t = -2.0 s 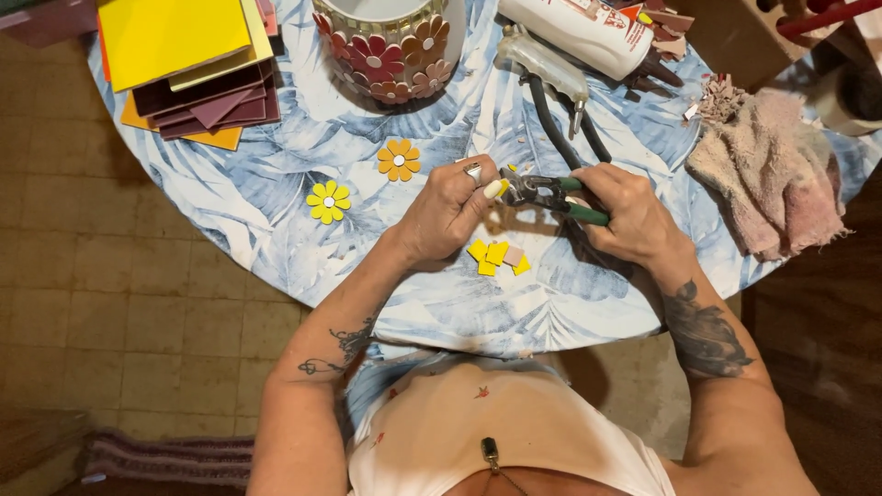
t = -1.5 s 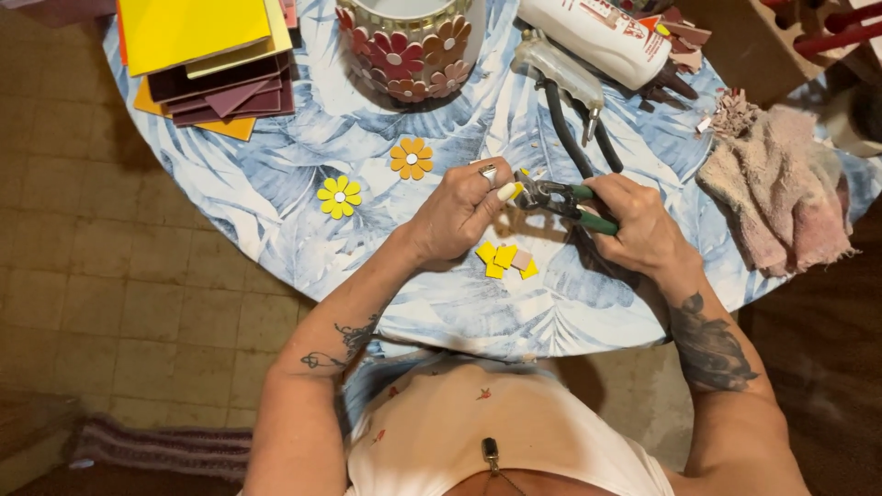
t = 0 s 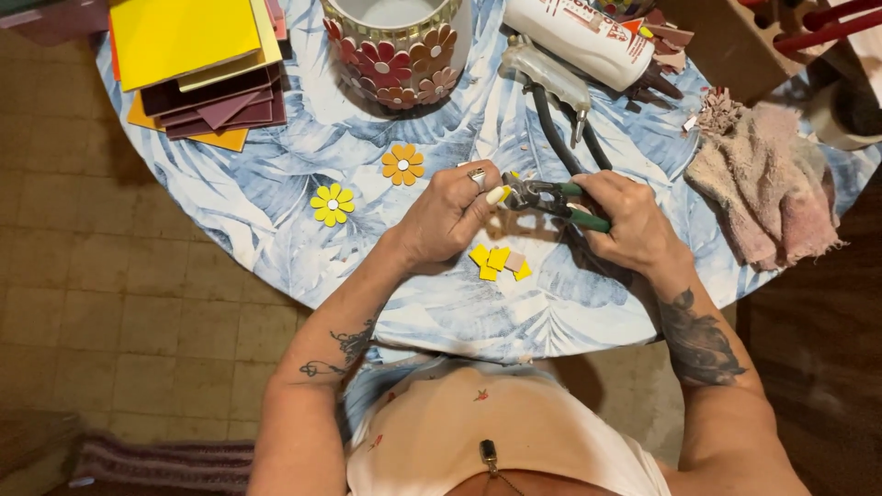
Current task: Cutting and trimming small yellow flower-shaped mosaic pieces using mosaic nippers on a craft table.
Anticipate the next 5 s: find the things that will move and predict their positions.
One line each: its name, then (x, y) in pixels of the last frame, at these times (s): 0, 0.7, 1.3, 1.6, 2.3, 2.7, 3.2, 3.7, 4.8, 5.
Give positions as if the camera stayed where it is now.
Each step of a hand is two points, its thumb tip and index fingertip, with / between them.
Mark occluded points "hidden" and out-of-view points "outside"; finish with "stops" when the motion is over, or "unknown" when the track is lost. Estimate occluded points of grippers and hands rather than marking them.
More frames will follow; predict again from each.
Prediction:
small yellow petal tile: (504, 194) (504, 196) (503, 181) (498, 176) (497, 175) (496, 177) (499, 175) (501, 180) (509, 183) (509, 184)
left hand: (498, 189)/(492, 210) (496, 188)/(494, 214) (491, 179)/(494, 204) (482, 174)/(492, 201) (479, 178)/(491, 198) (481, 179)/(495, 196) (483, 183)/(495, 202) (483, 186)/(496, 208) (496, 177)/(496, 201) (496, 177)/(496, 202)

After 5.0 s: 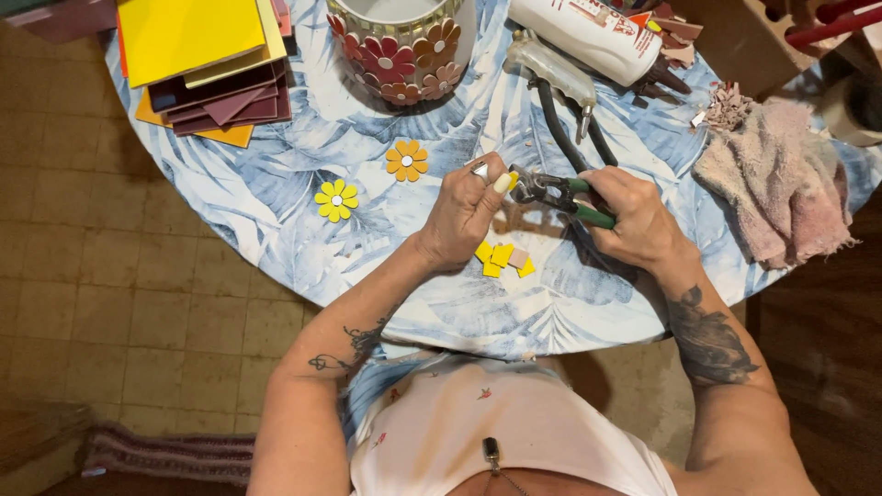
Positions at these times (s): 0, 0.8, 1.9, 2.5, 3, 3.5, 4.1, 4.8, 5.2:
green-handled mosaic nippers: (560, 194) (560, 196) (623, 124) (634, 118) (618, 129) (612, 130) (608, 135) (580, 187) (566, 196)
small yellow petal tile: (511, 180) (511, 184) (501, 163) (506, 160) (509, 158) (511, 158) (507, 160) (540, 182) (534, 193)
left hand: (498, 174)/(498, 198) (500, 177)/(499, 203) (486, 163)/(511, 152) (496, 175)/(516, 149) (499, 176)/(519, 142) (499, 175)/(520, 141) (495, 168)/(519, 142) (525, 208)/(556, 165) (525, 191)/(537, 180)
right hand: (572, 202)/(575, 188) (572, 206)/(575, 190) (584, 170)/(576, 157) (584, 173)/(581, 153) (577, 177)/(574, 155) (575, 177)/(570, 157) (571, 181)/(570, 159) (547, 190)/(565, 168) (541, 200)/(558, 173)

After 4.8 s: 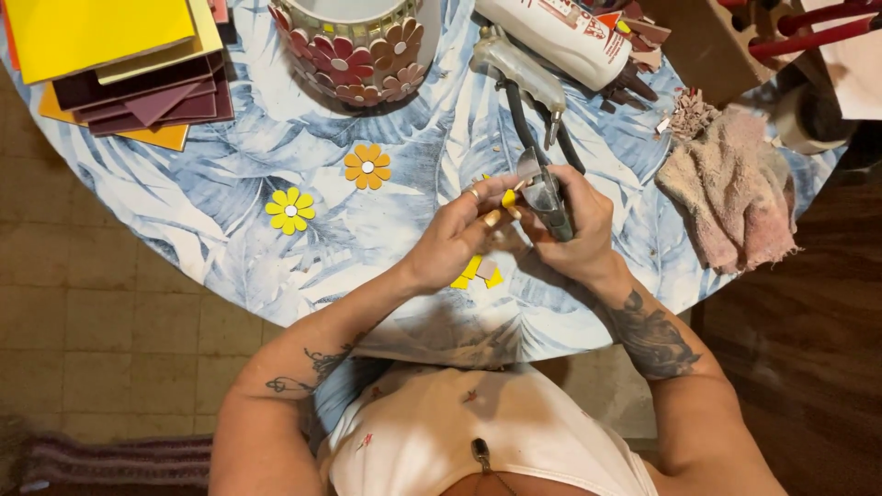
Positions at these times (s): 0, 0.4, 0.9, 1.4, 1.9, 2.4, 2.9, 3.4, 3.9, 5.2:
green-handled mosaic nippers: (549, 204) (535, 214) (532, 213) (546, 198) (516, 195) (514, 194) (516, 197) stops
small yellow petal tile: (509, 198) (502, 209) (504, 210) (478, 191) (461, 180) (460, 184) (462, 187) (461, 189) (462, 192) (461, 199)
left hand: (494, 226)/(524, 182) (493, 207)/(505, 195) (490, 208)/(499, 193) (469, 182)/(467, 214) (445, 166)/(451, 202) (443, 178)/(451, 211) (446, 179)/(452, 208) stops
right hand: (515, 206)/(534, 184) (509, 216)/(527, 189) (508, 217)/(527, 192) (532, 210)/(545, 185) (537, 212)/(530, 186) (531, 209)/(527, 186) (529, 207)/(528, 195) (530, 209)/(527, 197) stops

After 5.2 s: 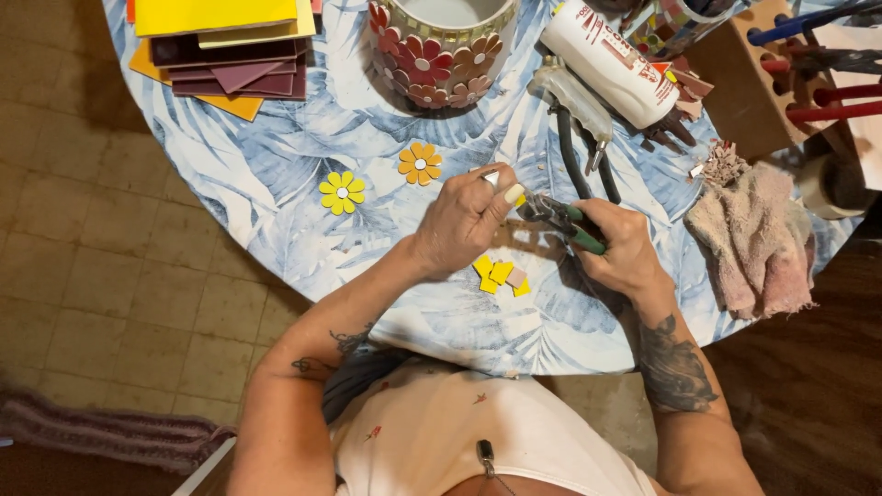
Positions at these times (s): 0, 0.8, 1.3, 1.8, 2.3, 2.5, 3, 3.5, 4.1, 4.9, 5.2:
green-handled mosaic nippers: (560, 219) (556, 220) (556, 220) (558, 223) (562, 220) (560, 223) (557, 227) (558, 229) (558, 229) (560, 230) (590, 200)
small yellow petal tile: (520, 200) (515, 204) (516, 206) (515, 208) (518, 208) (516, 213) (511, 220) (512, 221) (513, 221) (514, 221) (516, 198)
right hand: (569, 232)/(568, 219) (566, 232)/(565, 216) (565, 233)/(566, 219) (568, 232)/(569, 226) (575, 232)/(573, 216) (574, 230)/(572, 214) (569, 237)/(569, 219) (573, 238)/(570, 221) (574, 236)/(569, 223) (578, 238)/(574, 227) (589, 222)/(588, 202)

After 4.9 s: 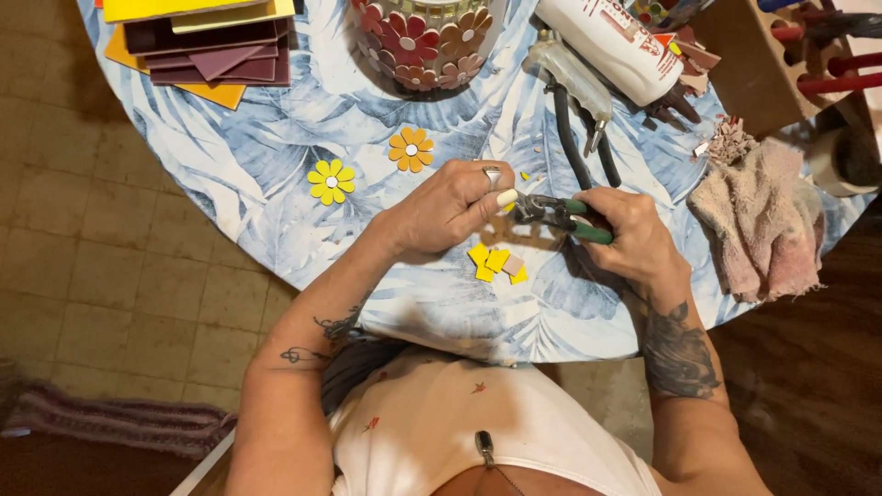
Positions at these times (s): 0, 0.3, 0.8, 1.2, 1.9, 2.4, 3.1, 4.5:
green-handled mosaic nippers: (558, 214) (590, 181) (601, 173) (601, 169) (608, 168) (605, 170) (605, 169) (601, 182)
small yellow petal tile: (509, 207) (510, 182) (513, 171) (517, 171) (428, 213) (407, 202) (383, 188) hidden
left hand: (507, 182)/(504, 210) (513, 175)/(510, 200) (511, 175)/(523, 165) (503, 193)/(528, 161) (425, 214)/(422, 212) (394, 196)/(392, 196) (373, 203)/(370, 185) (378, 187)/(384, 195)
right hand: (577, 221)/(573, 210) (589, 205)/(588, 184) (593, 195)/(597, 177) (596, 191)/(599, 173) (599, 187)/(604, 171) (598, 195)/(605, 170) (601, 201)/(602, 170) (596, 203)/(600, 178)

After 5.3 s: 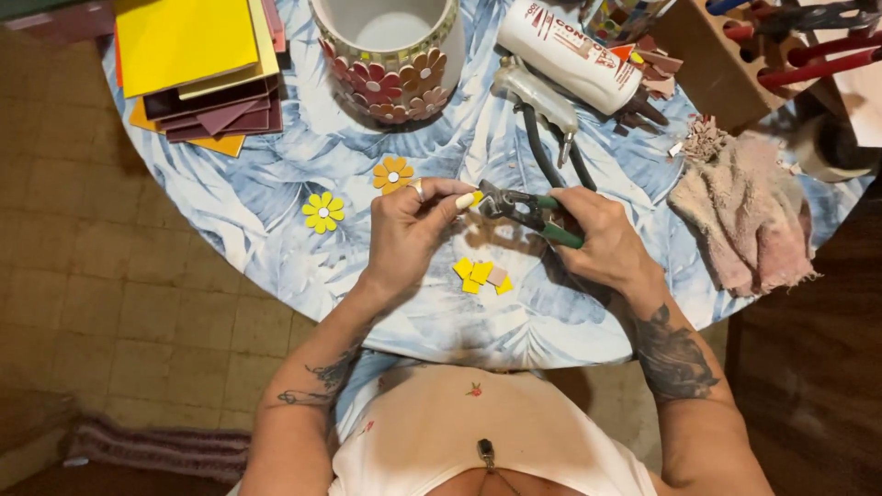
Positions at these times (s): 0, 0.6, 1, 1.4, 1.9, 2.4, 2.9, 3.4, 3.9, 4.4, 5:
small yellow petal tile: (477, 198) (476, 208) (474, 211) (473, 213) stops
left hand: (463, 196)/(469, 186) (458, 201)/(465, 193) (460, 207)/(466, 203) (456, 209)/(465, 204) (455, 206)/(465, 203) (453, 206)/(463, 203) (455, 207)/(464, 205) (459, 210)/(466, 208) (457, 212)/(466, 209) stops

